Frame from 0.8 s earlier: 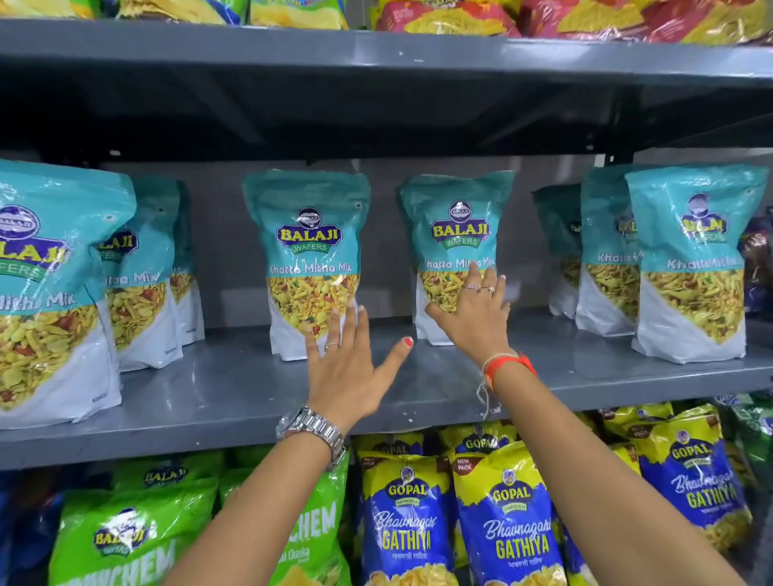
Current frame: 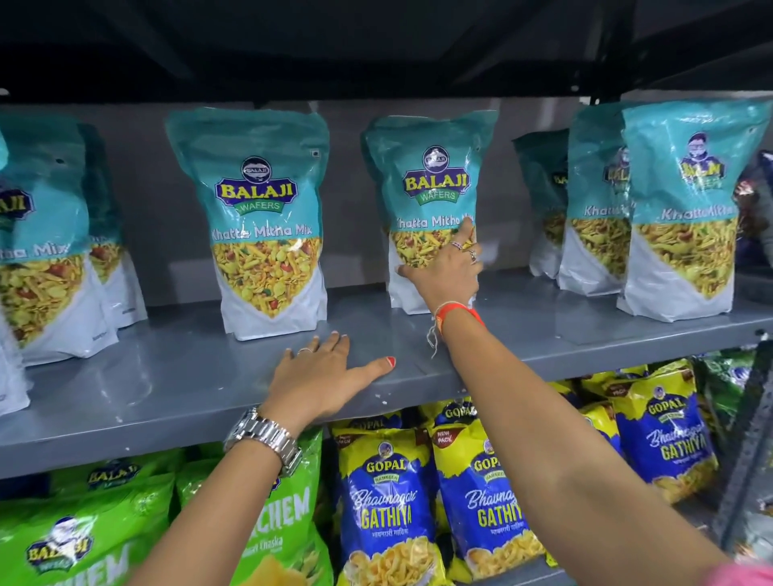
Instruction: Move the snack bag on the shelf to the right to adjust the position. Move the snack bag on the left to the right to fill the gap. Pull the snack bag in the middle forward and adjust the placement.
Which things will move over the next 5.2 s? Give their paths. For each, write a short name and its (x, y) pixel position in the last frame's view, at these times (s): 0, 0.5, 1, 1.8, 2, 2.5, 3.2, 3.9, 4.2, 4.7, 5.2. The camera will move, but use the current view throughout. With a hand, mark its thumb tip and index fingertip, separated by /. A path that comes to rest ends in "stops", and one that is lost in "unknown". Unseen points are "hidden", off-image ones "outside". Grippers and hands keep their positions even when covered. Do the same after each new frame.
teal Balaji Khatta Mitha Mix snack bag: (431, 214) (441, 215) (464, 222) (472, 222) stops
teal Balaji Khatta Mitha Mix snack bag: (261, 225) (261, 225) (261, 225) (261, 225) (261, 225) (253, 225) (250, 227) (225, 242) (219, 244) (212, 246) (227, 242)
left hand: (391, 361)/(348, 330) (389, 361)/(349, 331) (388, 361)/(347, 333) (383, 360)/(344, 336) (320, 372)/(286, 356) (164, 397)/(151, 364) (163, 395)/(147, 360) (161, 395)/(144, 362) stops
right hand: (399, 266)/(472, 221) (404, 271)/(483, 225) (426, 290)/(521, 230) (422, 291)/(533, 227) (383, 269)/(468, 202) (195, 280)/(306, 231) (209, 298)/(302, 238) (179, 340)/(303, 256) (166, 347)/(300, 258) (151, 333)/(301, 271) (175, 333)/(308, 273)

